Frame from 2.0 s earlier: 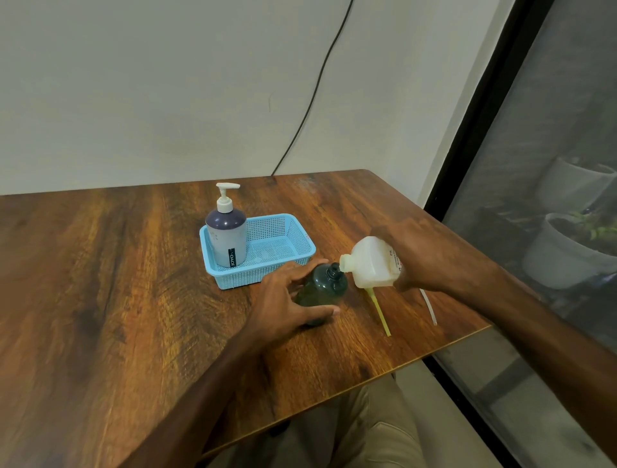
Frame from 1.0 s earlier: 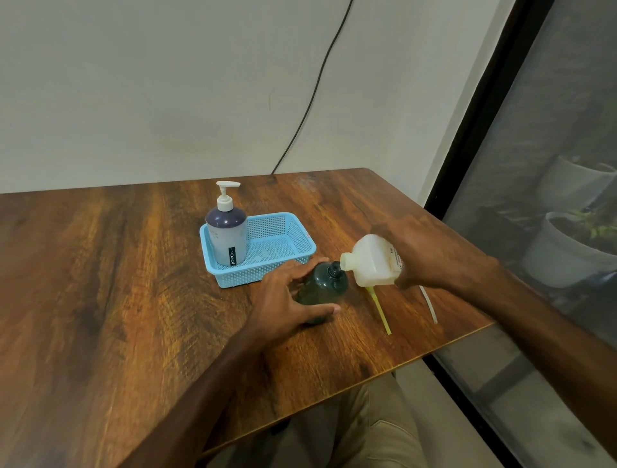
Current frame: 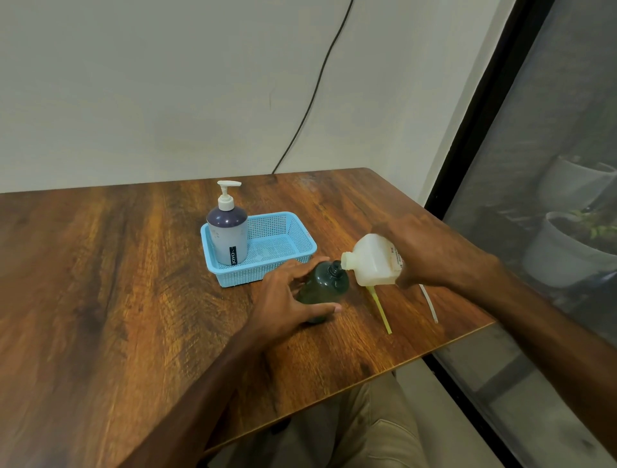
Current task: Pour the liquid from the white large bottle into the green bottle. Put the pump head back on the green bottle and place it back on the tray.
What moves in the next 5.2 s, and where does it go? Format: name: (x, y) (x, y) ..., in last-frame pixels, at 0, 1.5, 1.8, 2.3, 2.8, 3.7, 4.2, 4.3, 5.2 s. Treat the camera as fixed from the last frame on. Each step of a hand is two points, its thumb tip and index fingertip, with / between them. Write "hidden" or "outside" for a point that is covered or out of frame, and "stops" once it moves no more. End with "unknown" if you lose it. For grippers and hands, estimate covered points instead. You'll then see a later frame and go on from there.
large white bottle: (376, 260) (353, 251) stops
green bottle: (323, 289) (305, 285) stops
green pump head with yellow tube: (375, 297) (375, 297) (375, 297) (375, 297) (396, 259) (327, 204) (310, 245) (312, 243) (317, 248)
left hand: (340, 307)/(325, 256) (324, 295)/(297, 253) (323, 295)/(299, 251) (323, 297)/(297, 253) (323, 297)/(295, 251) (324, 298)/(300, 254) (320, 297)/(297, 252) (320, 296)/(299, 252) (298, 305)/(288, 252)
right hand: (394, 279)/(378, 231) (326, 264)/(362, 236) (352, 266)/(374, 238) (365, 263)/(368, 262) (377, 252)/(385, 244) (321, 209)/(320, 183) (308, 259)/(312, 238) (304, 260)/(310, 239) (289, 289)/(312, 255)

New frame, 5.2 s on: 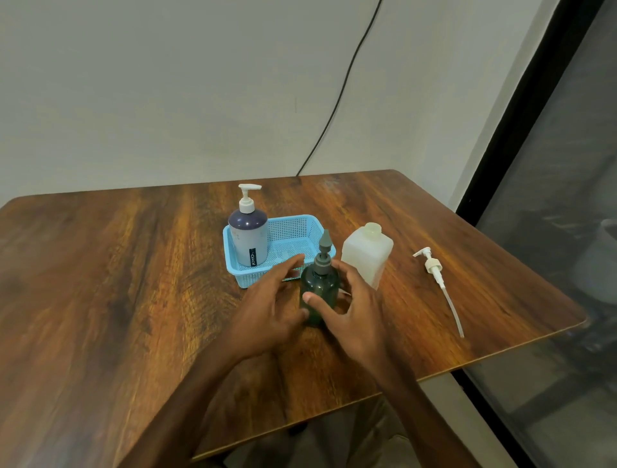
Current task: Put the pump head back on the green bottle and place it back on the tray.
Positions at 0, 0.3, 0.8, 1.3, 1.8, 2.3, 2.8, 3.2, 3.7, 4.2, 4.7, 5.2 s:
green bottle: (319, 291) (321, 295) (322, 294) (321, 295) (322, 296) (322, 295) (321, 295) (321, 294) (317, 294) (315, 291) (295, 220) (287, 234)
green pump head with yellow tube: (323, 258) (322, 259) (326, 259) (329, 257) (327, 257) (327, 257) (326, 257) (326, 257) (325, 257) (315, 258) (297, 185) (288, 204)
left hand: (313, 311)/(304, 257) (343, 268)/(317, 252) (330, 274)/(329, 240) (326, 269)/(322, 246) (332, 267)/(315, 246) (341, 264)/(315, 247) (332, 266)/(317, 248) (330, 266)/(320, 247) (326, 269)/(329, 257) (278, 261)/(275, 248) (253, 274)/(248, 262) (252, 275)/(247, 262)
right hand: (304, 294)/(328, 260) (303, 301)/(327, 266) (302, 303)/(321, 266) (301, 300)/(323, 263) (304, 303)/(328, 263) (304, 302)/(331, 263) (302, 301)/(328, 263) (304, 301)/(328, 263) (300, 297)/(327, 259) (298, 299)/(321, 259) (279, 220)/(307, 197) (271, 238)/(299, 216)

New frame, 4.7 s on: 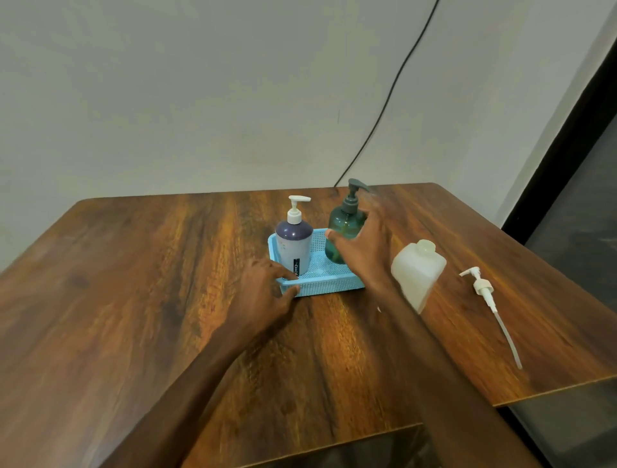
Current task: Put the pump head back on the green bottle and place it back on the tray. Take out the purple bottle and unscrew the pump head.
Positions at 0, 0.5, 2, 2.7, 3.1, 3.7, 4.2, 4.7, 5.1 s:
green bottle: (344, 233) (333, 246) stops
green pump head with yellow tube: (352, 199) (338, 217) stops
purple bottle: (294, 247) (294, 247) (363, 311) (355, 319) (351, 322) stops
white pump head: (294, 213) (294, 213) (366, 283) (365, 283) (360, 286) stops
left hand: (299, 284)/(293, 271) (297, 285)/(291, 271) (378, 333)/(360, 278) (367, 332)/(361, 276) (359, 335)/(356, 276) (359, 337)/(353, 279) stops
right hand: (327, 232)/(355, 210) (316, 249)/(344, 228) (344, 319)/(379, 278) (352, 285)/(373, 279) (352, 297)/(358, 274) (352, 292)/(372, 270) stops

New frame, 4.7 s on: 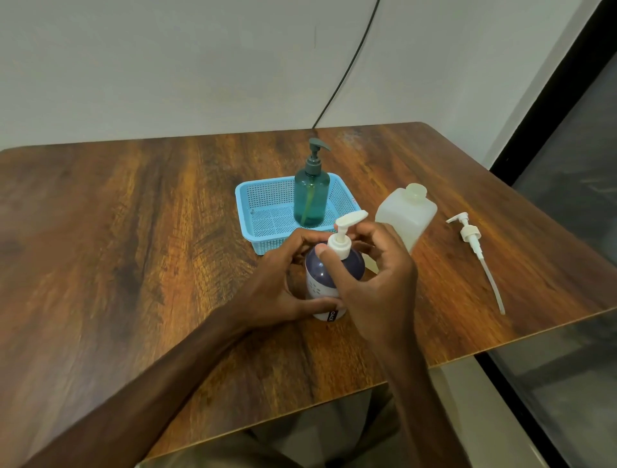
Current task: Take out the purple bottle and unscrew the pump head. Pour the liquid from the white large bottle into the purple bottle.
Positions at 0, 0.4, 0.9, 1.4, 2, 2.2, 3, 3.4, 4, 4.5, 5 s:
white pump head: (339, 241) (340, 241) (340, 241) (339, 242) (339, 242) (339, 241) (355, 197) (395, 149) (427, 149) (507, 203) (423, 257)
right hand: (322, 245)/(348, 224) (327, 248)/(351, 224) (325, 247)/(343, 224) (327, 248)/(347, 223) (328, 249)/(353, 215) (330, 249)/(351, 221) (354, 205)/(365, 181) (394, 156)/(414, 125) (426, 154)/(455, 124) (514, 198)/(523, 189) (421, 248)/(426, 253)

